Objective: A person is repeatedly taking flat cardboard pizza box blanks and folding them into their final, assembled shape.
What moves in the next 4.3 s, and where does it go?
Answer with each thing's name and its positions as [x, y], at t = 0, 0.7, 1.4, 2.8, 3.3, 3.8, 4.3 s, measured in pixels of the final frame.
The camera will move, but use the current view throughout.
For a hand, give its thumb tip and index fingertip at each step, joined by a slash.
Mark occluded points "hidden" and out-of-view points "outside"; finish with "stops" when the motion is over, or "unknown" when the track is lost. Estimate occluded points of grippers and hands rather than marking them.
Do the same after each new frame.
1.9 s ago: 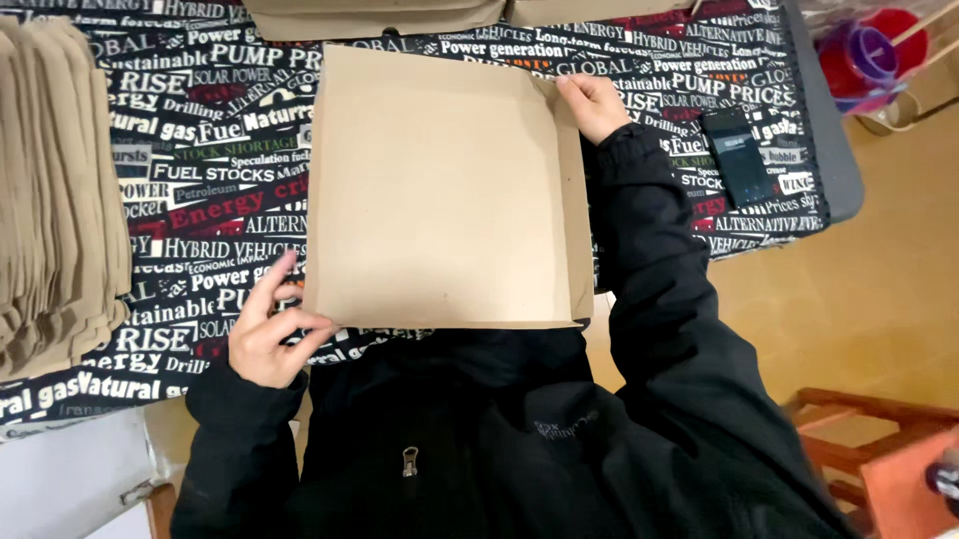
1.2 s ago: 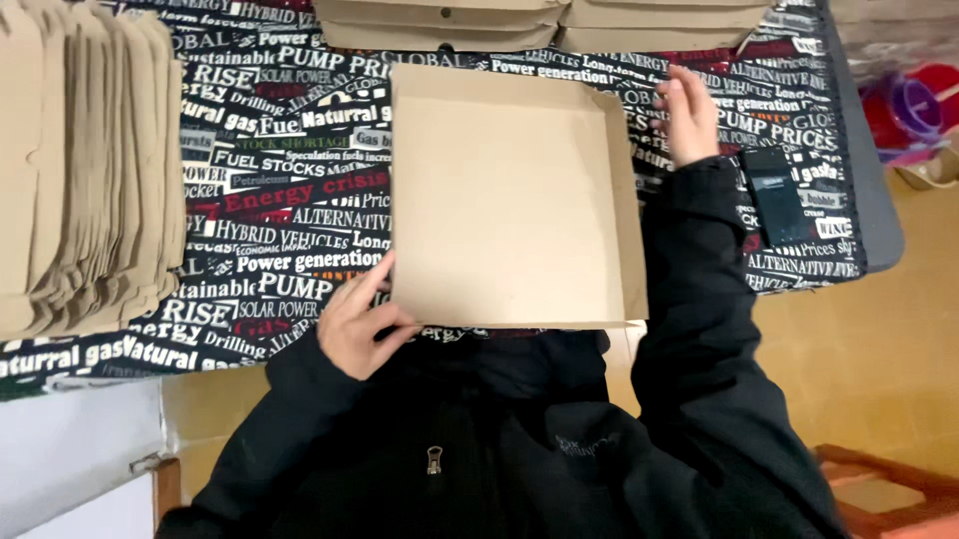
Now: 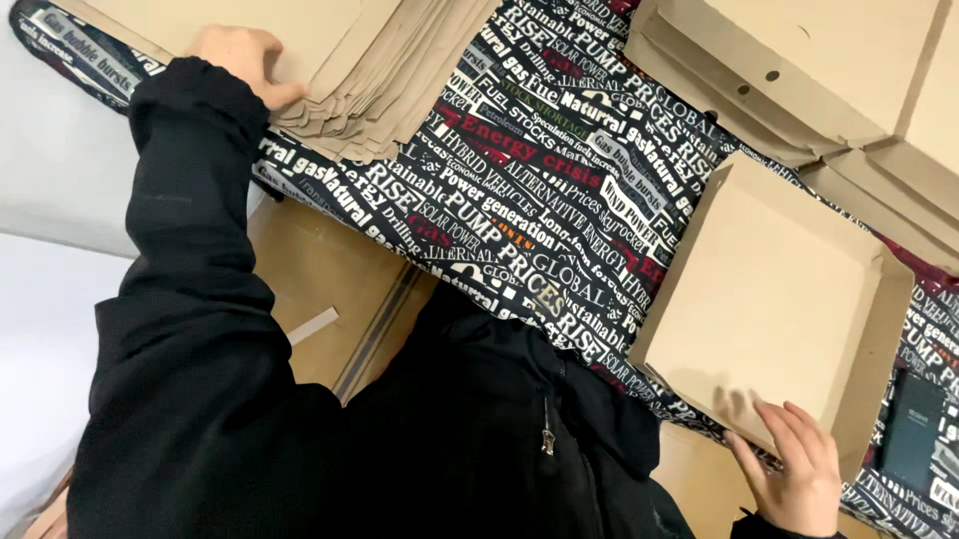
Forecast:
brown cardboard pizza box lid with specks: [247, 18] outside [453, 120] [500, 141] [515, 147] [556, 139] [689, 198]
left hand: [307, 88]/[271, 61] [289, 56]/[264, 64] [311, 192]/[326, 198] [478, 295]/[469, 294] [464, 298]/[456, 302] [426, 324]/[437, 332] [426, 304]/[437, 324]
right hand: [731, 435]/[758, 406] [589, 369]/[595, 343] [580, 297]/[624, 246] [493, 283]/[495, 277] [548, 277]/[569, 245] [716, 299]/[784, 290] outside/[886, 268]

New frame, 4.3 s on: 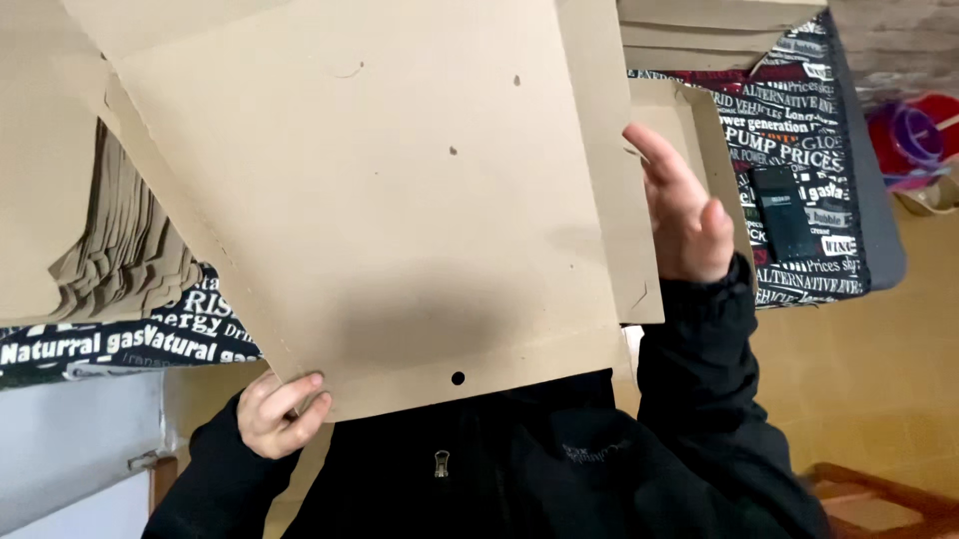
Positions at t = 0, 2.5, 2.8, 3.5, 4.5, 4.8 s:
brown cardboard pizza box tray: [692, 135] [618, 210] [604, 209] [449, 224] hidden hidden
brown cardboard pizza box lid with specks: [405, 187] hidden hidden [559, 179] [533, 178] [532, 182]
left hand: [310, 388]/[328, 401] [549, 348]/[539, 297] [525, 310]/[514, 311] [462, 303]/[455, 295] [455, 312]/[424, 237] [422, 236]/[391, 161]

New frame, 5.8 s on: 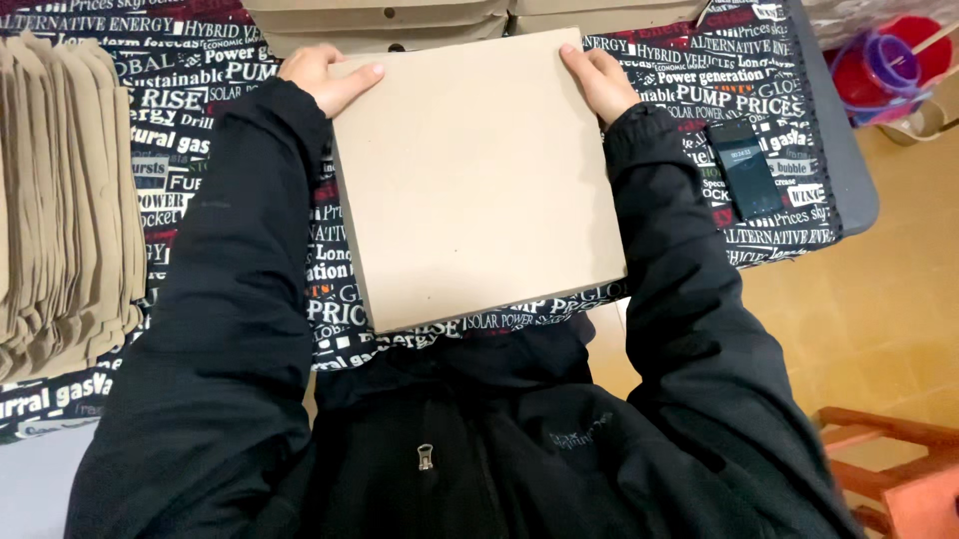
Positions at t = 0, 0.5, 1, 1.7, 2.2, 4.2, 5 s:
brown cardboard pizza box lid with specks: [479, 180] [470, 174] [467, 193] [486, 155] [476, 160] outside outside
left hand: [379, 66]/[341, 64] [369, 53]/[338, 52] [356, 53]/[346, 70] [377, 284]/[317, 182] [388, 291]/[330, 187] outside [155, 194]/[107, 139]
right hand: [567, 46]/[571, 74] [576, 44]/[584, 60] [558, 63]/[549, 49] [620, 54]/[608, 57] [613, 66]/[599, 68] [609, 215]/[602, 192] [612, 208]/[606, 190]

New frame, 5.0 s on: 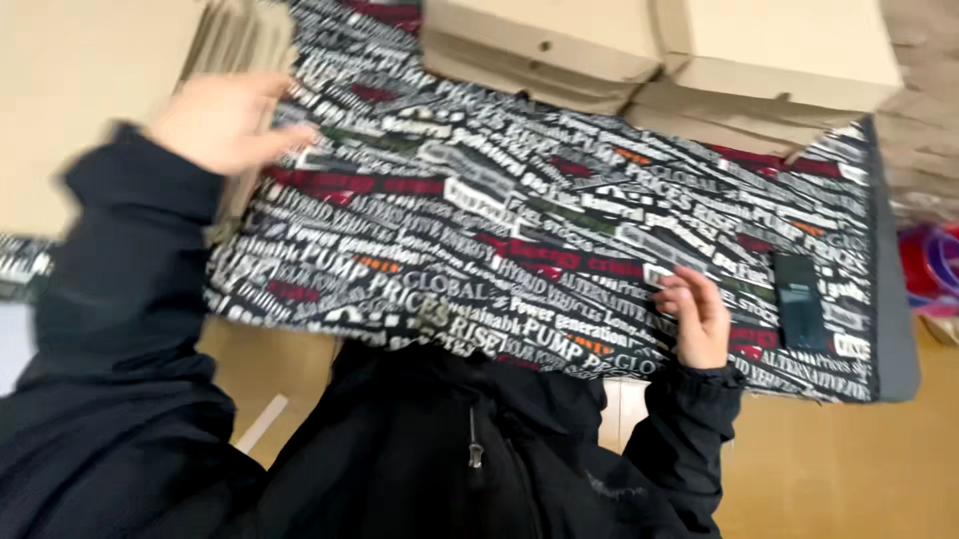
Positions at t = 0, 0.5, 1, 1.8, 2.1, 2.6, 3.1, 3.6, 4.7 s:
brown cardboard pizza box blank with hole and tab: [82, 82] [31, 112] [94, 152] [408, 218] [465, 252] [525, 226] [527, 227] [525, 228] [510, 233]
left hand: [311, 132]/[291, 76] [131, 173]/[124, 171] [229, 240]/[236, 247] [450, 425]/[452, 360] [418, 435]/[416, 406] [419, 338]/[410, 333] [432, 336]/[425, 339] [422, 329]/[421, 329] [382, 321]/[380, 323]
right hand: [680, 288]/[678, 270] [679, 287]/[674, 270] [678, 290]/[675, 271] [481, 342]/[485, 315] [476, 388]/[502, 377] [482, 351]/[498, 342] [481, 340]/[494, 334] [480, 342]/[492, 338] [657, 260]/[659, 247]

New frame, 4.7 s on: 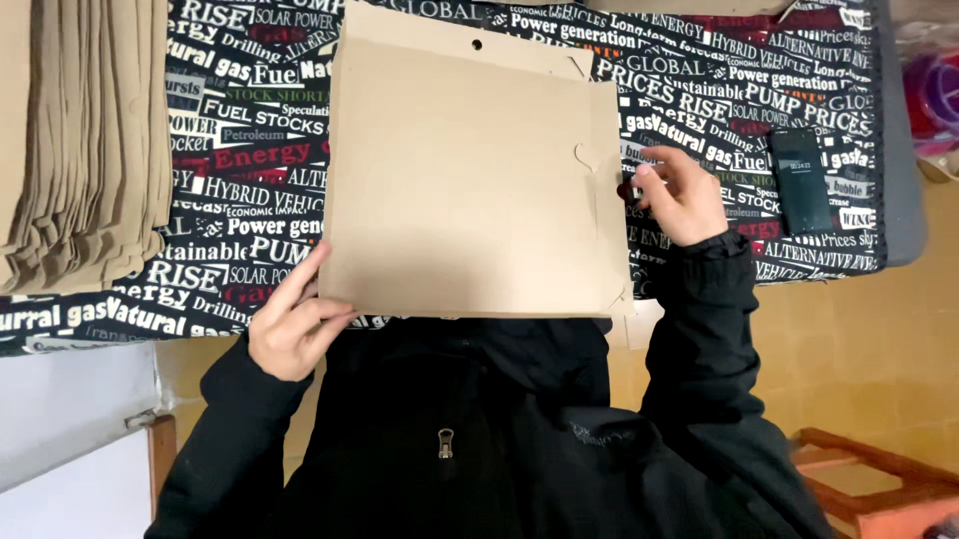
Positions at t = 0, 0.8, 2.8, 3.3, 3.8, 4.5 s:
brown cardboard pizza box blank with hole and tab: [472, 177] [464, 176] hidden outside stops
brown cardboard pizza box blank: [12, 127] [12, 127] [12, 127] outside outside [256, 194]
right hand: [644, 169]/[644, 153] [600, 166]/[605, 132] outside outside outside [482, 281]/[472, 190]

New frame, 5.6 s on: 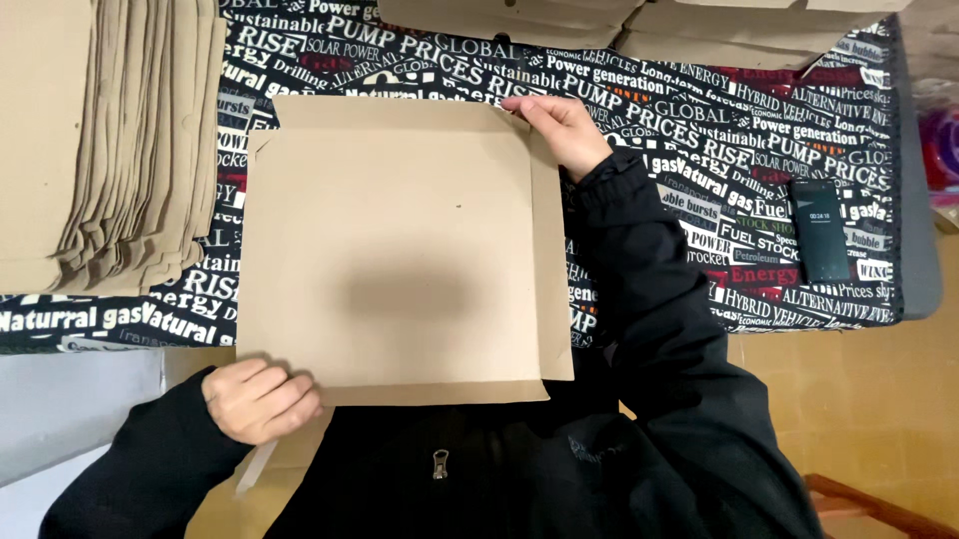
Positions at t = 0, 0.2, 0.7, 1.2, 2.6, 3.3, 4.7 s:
brown cardboard pizza box blank: [402, 252] [403, 250] [409, 249] [411, 245] [419, 214] [631, 181] [927, 155]
left hand: [323, 396]/[312, 388] [327, 395]/[310, 386] [304, 394]/[277, 351] [286, 379]/[259, 330] [344, 345]/[343, 325] [454, 351]/[461, 343] [295, 116]/[287, 129]
right hand: [523, 102]/[504, 107] [526, 100]/[500, 112] [535, 83]/[515, 123] [552, 70]/[529, 105] [542, 344]/[533, 339] [727, 391]/[708, 358] outside

